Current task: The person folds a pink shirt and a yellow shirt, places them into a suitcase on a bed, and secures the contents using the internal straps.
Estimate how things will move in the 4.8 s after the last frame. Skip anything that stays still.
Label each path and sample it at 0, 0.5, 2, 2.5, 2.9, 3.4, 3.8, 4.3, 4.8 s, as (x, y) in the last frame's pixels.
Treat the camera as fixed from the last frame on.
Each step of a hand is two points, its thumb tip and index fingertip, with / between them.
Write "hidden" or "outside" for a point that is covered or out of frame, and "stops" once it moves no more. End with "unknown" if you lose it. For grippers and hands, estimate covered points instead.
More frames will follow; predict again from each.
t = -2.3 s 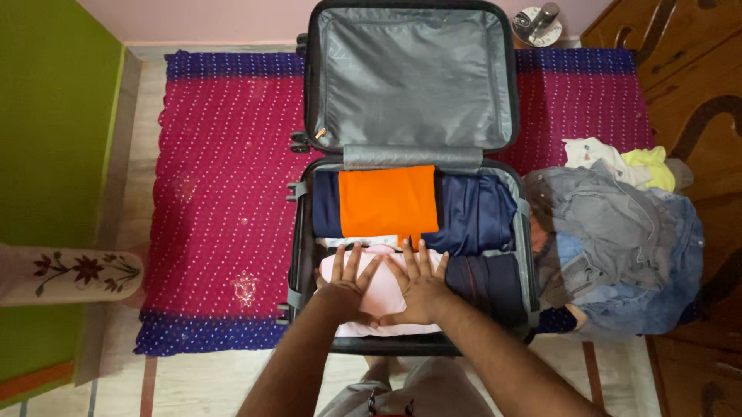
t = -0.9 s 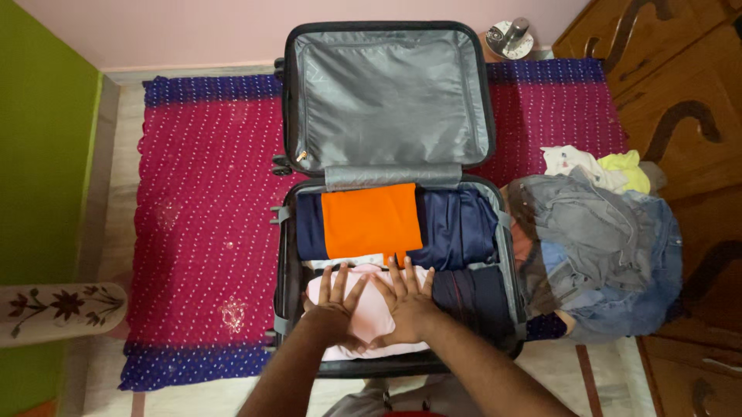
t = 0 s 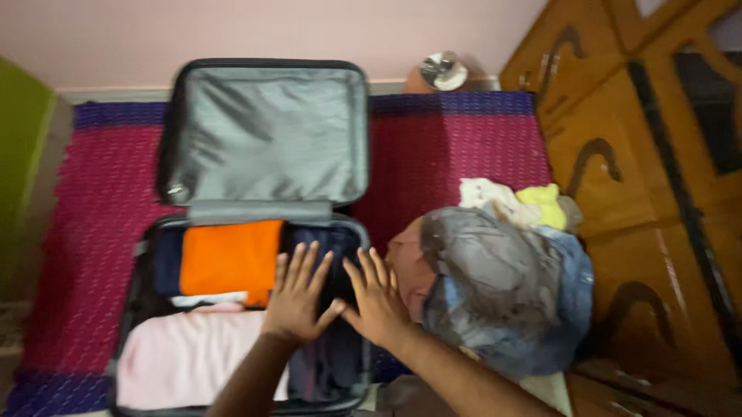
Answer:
yellow t-shirt: (543, 204) (543, 204) (549, 204) (529, 221) (542, 208) (531, 201) (520, 210) (555, 191) (560, 226)
left hand: (344, 303)/(326, 253) (491, 262)/(496, 227) (504, 306)/(494, 280) (512, 272)/(499, 283) (498, 229)/(516, 248) (504, 249)/(504, 256) (509, 282)/(507, 287) (485, 224)/(515, 237) (573, 191)/(578, 191)
right hand: (339, 306)/(348, 260) (487, 263)/(498, 230) (543, 234)/(547, 231) (533, 249)/(536, 240) (541, 260)/(537, 256) (522, 248)/(526, 235) (512, 232)/(525, 213) (563, 219)/(553, 217) (551, 281)/(553, 261)

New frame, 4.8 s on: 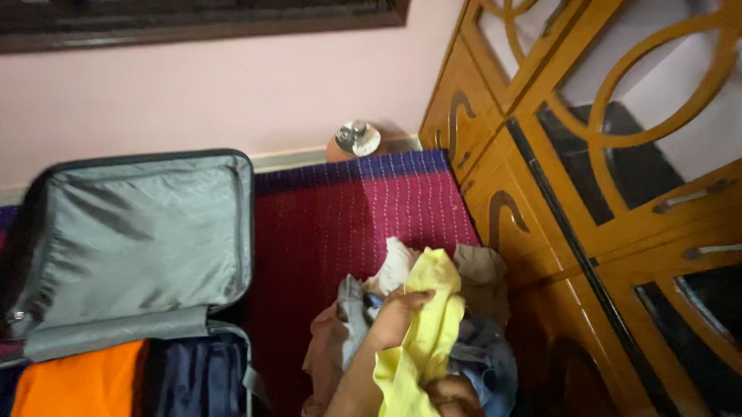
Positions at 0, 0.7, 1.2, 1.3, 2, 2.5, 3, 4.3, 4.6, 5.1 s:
yellow t-shirt: (424, 330) (307, 384) outside outside outside outside outside outside outside outside
left hand: (431, 291)/(442, 287) (244, 395)/(280, 361) outside outside outside outside outside outside outside outside
right hand: (436, 388)/(439, 361) (391, 329)/(362, 320) outside/(169, 377) outside/(87, 414) outside outside outside outside outside outside

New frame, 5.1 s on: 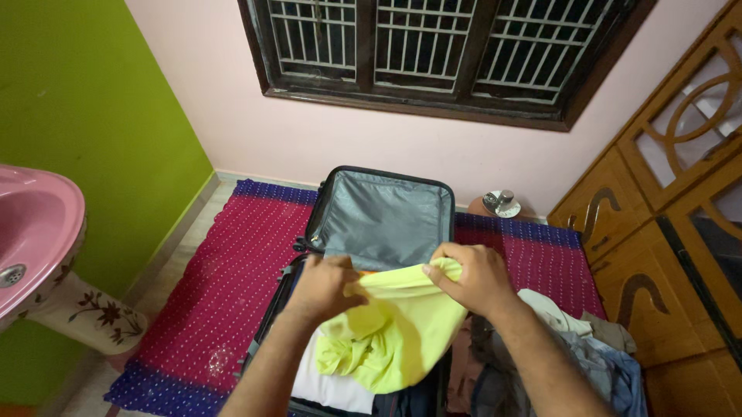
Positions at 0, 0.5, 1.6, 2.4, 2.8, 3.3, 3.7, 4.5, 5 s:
yellow t-shirt: (392, 327) (394, 288) (394, 181) (402, 243) (397, 285) (397, 291) (399, 292) (397, 278) (394, 282)
left hand: (364, 303)/(354, 286) (338, 255)/(327, 234) (321, 127)/(314, 128) (315, 279)/(312, 272) (314, 349)/(305, 342) (306, 325)/(291, 324) (304, 310)/(298, 318) (341, 332)/(344, 296) (378, 381)/(381, 332)
right hand: (427, 271)/(436, 263) (455, 255)/(447, 254) (494, 133)/(496, 122) (484, 310)/(481, 298) (477, 382)/(464, 361) (509, 385)/(518, 382) (495, 376)/(489, 375) (413, 361)/(400, 343) (401, 371)/(395, 363)

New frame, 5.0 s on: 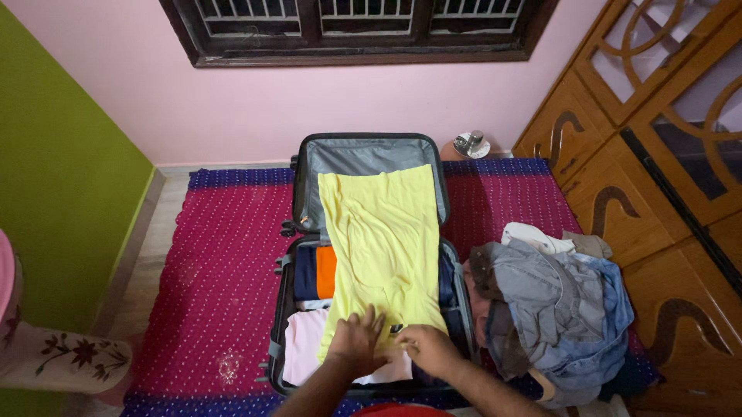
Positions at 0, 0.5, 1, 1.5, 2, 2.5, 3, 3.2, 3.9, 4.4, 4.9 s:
yellow t-shirt: (383, 261) (377, 262) (375, 263) (372, 262) (376, 260) (394, 265) (387, 259) (384, 254) (391, 231) (382, 214) (381, 223)
left hand: (385, 364)/(379, 313) (373, 323)/(369, 320) (288, 303)/(294, 298) (275, 304)/(276, 289) (324, 295)/(320, 279) (439, 356)/(431, 326) (427, 347)/(414, 329) (413, 315)/(400, 319) (365, 236)/(358, 225) (359, 226)/(347, 201) (371, 249)/(364, 242)
right hand: (407, 348)/(399, 342) (392, 356)/(396, 326) (368, 332)/(374, 312) (387, 300)/(389, 299) (378, 362)/(379, 328) (434, 374)/(433, 369) (431, 328)/(424, 325) (410, 297)/(405, 296) (343, 209)/(338, 205) (338, 180)/(337, 171) (362, 181)/(362, 167)

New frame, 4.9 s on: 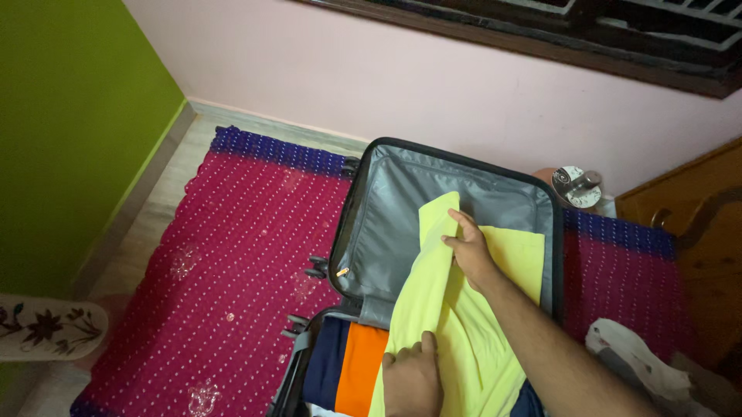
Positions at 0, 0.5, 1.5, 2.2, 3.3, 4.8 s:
yellow t-shirt: (458, 319) (474, 330) (455, 332) (454, 323) (477, 390) outside
left hand: (433, 358)/(426, 342) (484, 395)/(480, 373) outside/(478, 388) (455, 410)/(467, 387) outside outside
right hand: (444, 240)/(447, 215) (468, 276)/(479, 249) (519, 277)/(526, 258) (519, 259)/(528, 241) outside outside

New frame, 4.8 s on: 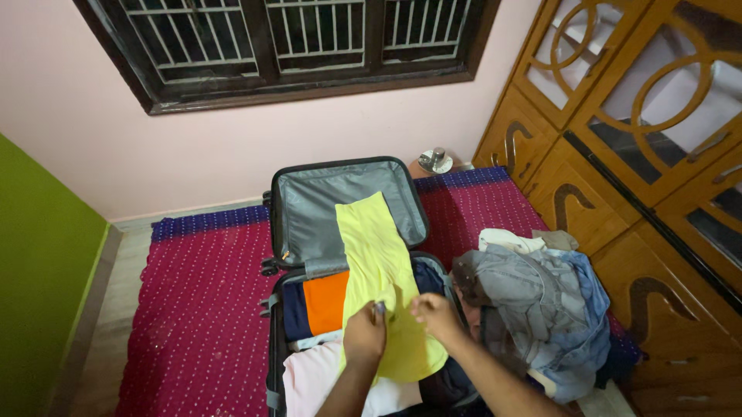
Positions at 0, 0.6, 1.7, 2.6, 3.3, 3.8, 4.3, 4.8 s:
yellow t-shirt: (383, 284) (385, 278) (380, 285) (381, 299) (376, 289) (375, 287) stops
left hand: (380, 305)/(377, 309) (372, 292)/(382, 304) (387, 403)/(392, 343) (374, 378)/(383, 360) (371, 364)/(343, 315) (355, 334)/(322, 305) (367, 366)/(367, 326) (354, 350)/(361, 329)
right hand: (417, 305)/(412, 306) (389, 379)/(376, 355) (424, 344)/(427, 317) (446, 366)/(433, 356) (433, 343)/(436, 314) (422, 320)/(435, 297) (413, 355)/(396, 319) (416, 344)/(396, 323)

